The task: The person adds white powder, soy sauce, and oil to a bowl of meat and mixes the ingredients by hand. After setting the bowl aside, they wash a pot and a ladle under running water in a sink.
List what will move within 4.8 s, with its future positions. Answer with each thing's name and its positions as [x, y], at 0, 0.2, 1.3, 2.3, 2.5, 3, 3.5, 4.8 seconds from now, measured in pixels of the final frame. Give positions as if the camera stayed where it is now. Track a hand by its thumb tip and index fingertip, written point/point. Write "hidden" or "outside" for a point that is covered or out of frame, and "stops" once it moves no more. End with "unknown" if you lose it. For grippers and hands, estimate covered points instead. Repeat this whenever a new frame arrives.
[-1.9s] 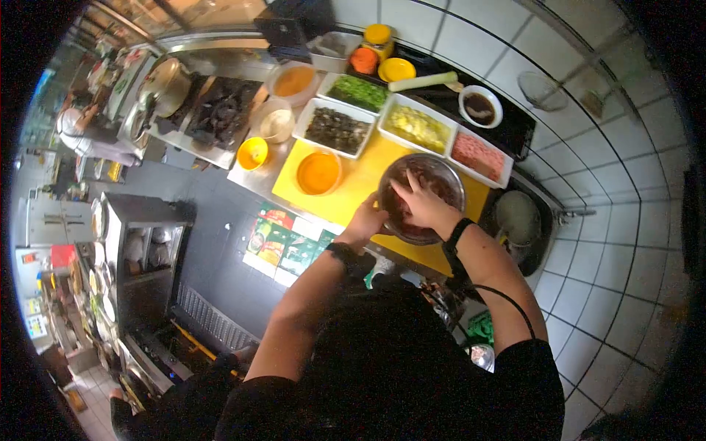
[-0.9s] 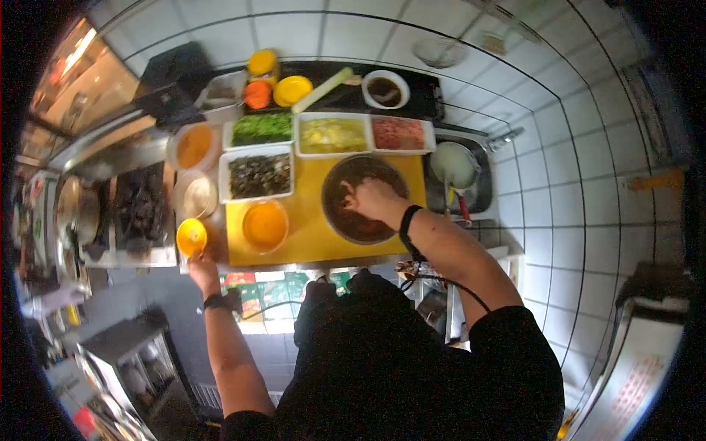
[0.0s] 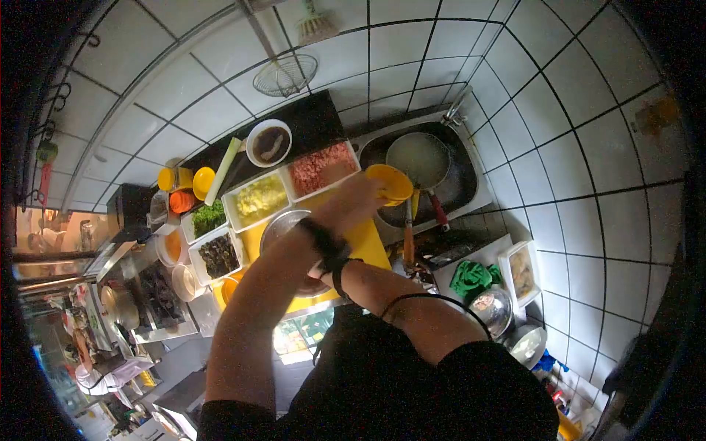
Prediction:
raw meat slices: [295, 249] [293, 246] [303, 257] [297, 259] [303, 257] [305, 254] [301, 262] [293, 259]
small yellow bowl: [389, 184] [409, 167] [408, 152] stops
clear plastic cup of oil: [229, 289] [229, 289] [235, 295] [249, 332] [265, 346] [281, 352] [280, 357] [303, 347]
left hand: [380, 202]/[381, 189] [407, 177]/[405, 172] [228, 311]/[232, 311] [240, 350]/[248, 352] [259, 362]/[266, 365] [274, 366]/[279, 368] [273, 366]/[276, 370] [298, 358]/[298, 358]
right hand: [296, 274]/[293, 268] [299, 272]/[296, 264] [300, 255]/[306, 252] [298, 261]/[289, 259] [295, 250]/[296, 243] [311, 248]/[306, 240] [300, 265]/[287, 253] [317, 274]/[293, 268]

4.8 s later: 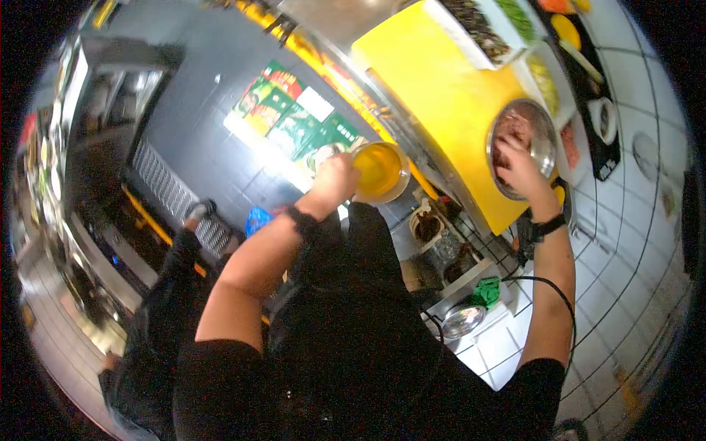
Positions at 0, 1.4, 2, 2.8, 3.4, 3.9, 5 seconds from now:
raw meat slices: [514, 141] hidden hidden [512, 143] [515, 149] [509, 149] [531, 151]
clear plastic cup of oil: [378, 172] [415, 151] hidden hidden hidden hidden hidden
left hand: [352, 171]/[349, 169] [405, 156]/[403, 153] [448, 166]/[449, 165] [422, 169]/[421, 166] [435, 146]/[431, 140] [497, 139]/[499, 123] [523, 154]/[530, 144]
right hand: [502, 171]/[500, 140] [529, 156]/[528, 138] [520, 159]/[518, 136] [521, 159]/[527, 150] [525, 150]/[525, 149] [513, 161]/[516, 150] [534, 165]/[538, 154]

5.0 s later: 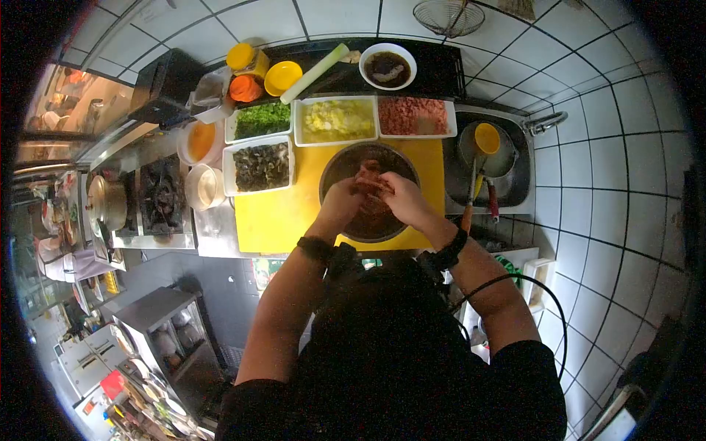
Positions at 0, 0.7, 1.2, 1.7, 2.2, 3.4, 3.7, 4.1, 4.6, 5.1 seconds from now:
left hand: [364, 203]/[368, 181] [361, 198]/[358, 191] [362, 196]/[362, 185] [375, 197]/[371, 181] [366, 197]/[361, 183] [367, 197]/[366, 186] [366, 188]/[365, 176] [366, 206]/[370, 201] [365, 193]/[369, 180] [373, 206]/[380, 197]
right hand: [382, 194]/[381, 178] [388, 201]/[388, 193] [381, 201]/[376, 186] [373, 195]/[374, 184] [374, 196]/[371, 185] [376, 197]/[373, 193] [379, 182]/[377, 180] [380, 199]/[373, 196] [389, 189]/[382, 181] [396, 194]/[384, 187]

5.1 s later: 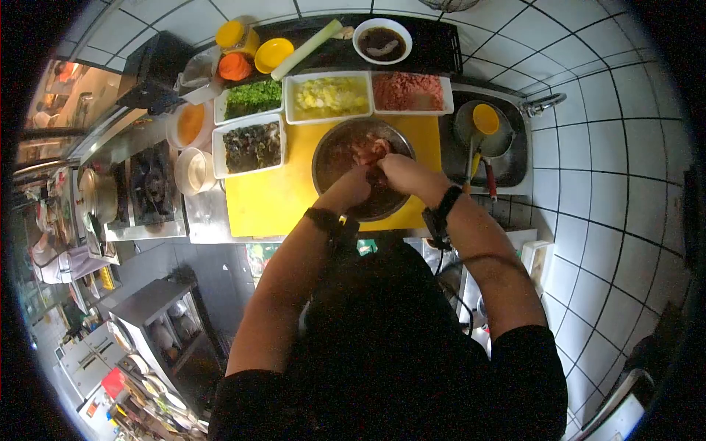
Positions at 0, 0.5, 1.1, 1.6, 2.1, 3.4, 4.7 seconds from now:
steel mixing bowl: [364, 169] [364, 169] [365, 169] [363, 177] [362, 176] [159, 199] [178, 183]
raw meat slices: [371, 158] [372, 166] [364, 171] [358, 176] [362, 176] [165, 198] [186, 179]
left hand: [368, 184]/[375, 175] [363, 191]/[369, 175] [324, 181]/[320, 154] [318, 200]/[319, 184] [324, 203]/[324, 186] [163, 220]/[172, 216] [525, 119]/[524, 116]
right hand: [391, 171]/[379, 164] [400, 158]/[383, 141] [406, 161]/[406, 146] [421, 173]/[422, 170] [467, 162]/[461, 164] [493, 162]/[483, 165] [526, 123]/[519, 118]

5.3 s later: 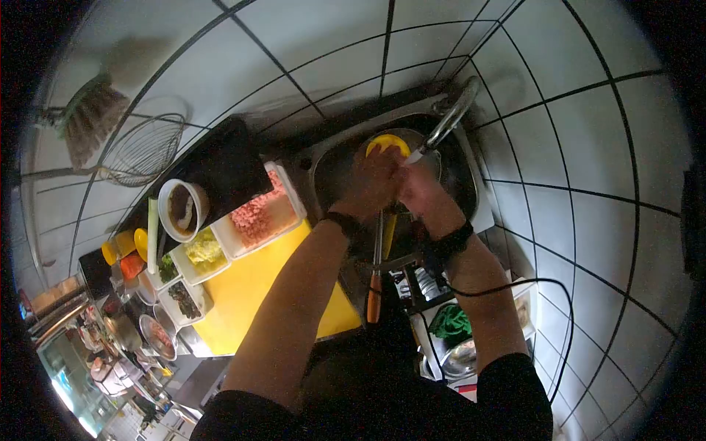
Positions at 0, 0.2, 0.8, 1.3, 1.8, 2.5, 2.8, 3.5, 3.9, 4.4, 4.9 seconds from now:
small yellow bowl: [387, 151] [387, 151] [381, 159] [388, 177] [394, 176] [390, 173] [391, 169] [340, 180] [212, 183] [219, 180] [219, 180]
dark scouring pad: hidden hidden hidden hidden hidden hidden hidden hidden [450, 174] [448, 157] [449, 167]
left hand: [402, 167]/[402, 151] [394, 159]/[399, 161] [367, 164]/[360, 157] [386, 181]/[376, 157] [392, 183]/[379, 149] [381, 173]/[364, 148] [384, 172]/[362, 147] [355, 198]/[353, 174] [199, 201]/[180, 193] [354, 245]/[356, 236] [395, 219]/[393, 206]
right hand: [397, 155]/[384, 156] [395, 149]/[382, 152] [398, 173]/[404, 174] [401, 174]/[398, 169] [400, 169]/[395, 171] [397, 170]/[393, 174] [394, 177]/[391, 181] [411, 167]/[411, 160] [449, 175]/[454, 172] [443, 164]/[449, 159] [446, 176]/[450, 178]

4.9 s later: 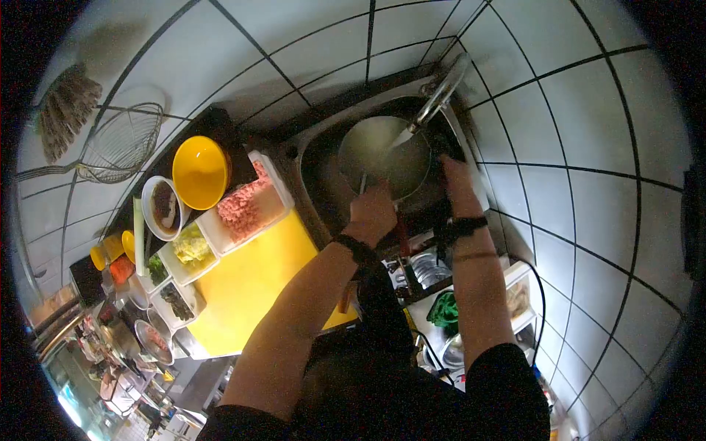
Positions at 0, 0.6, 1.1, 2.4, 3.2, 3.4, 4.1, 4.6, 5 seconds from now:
small ladle with yellow handle: [382, 193] [356, 196] [355, 196] [359, 200] [300, 239] [258, 274] [240, 281] stops
long ladle with wooden handle: [356, 226] [356, 226] [356, 226] [356, 226] [356, 226] [356, 226] [351, 231] [347, 237] [334, 242]
dark scouring pad: [440, 150] [379, 152] [378, 169] [384, 148] [385, 153] [379, 150] [402, 162] [368, 168] [380, 152]
left hand: [387, 205]/[384, 191] [360, 220]/[359, 220] [350, 225]/[353, 224] [349, 236]/[356, 225] [278, 282]/[280, 260] [245, 313]/[241, 303] [358, 254]/[355, 245] [348, 276]/[349, 266] [325, 288]/[322, 266]
right hand: [437, 160]/[442, 162] [386, 170]/[394, 156] [372, 179]/[373, 161] [386, 160]/[386, 146] [385, 164]/[382, 142] [383, 161]/[387, 139] [408, 149]/[409, 148] [372, 175]/[368, 165] [387, 152]/[385, 145]

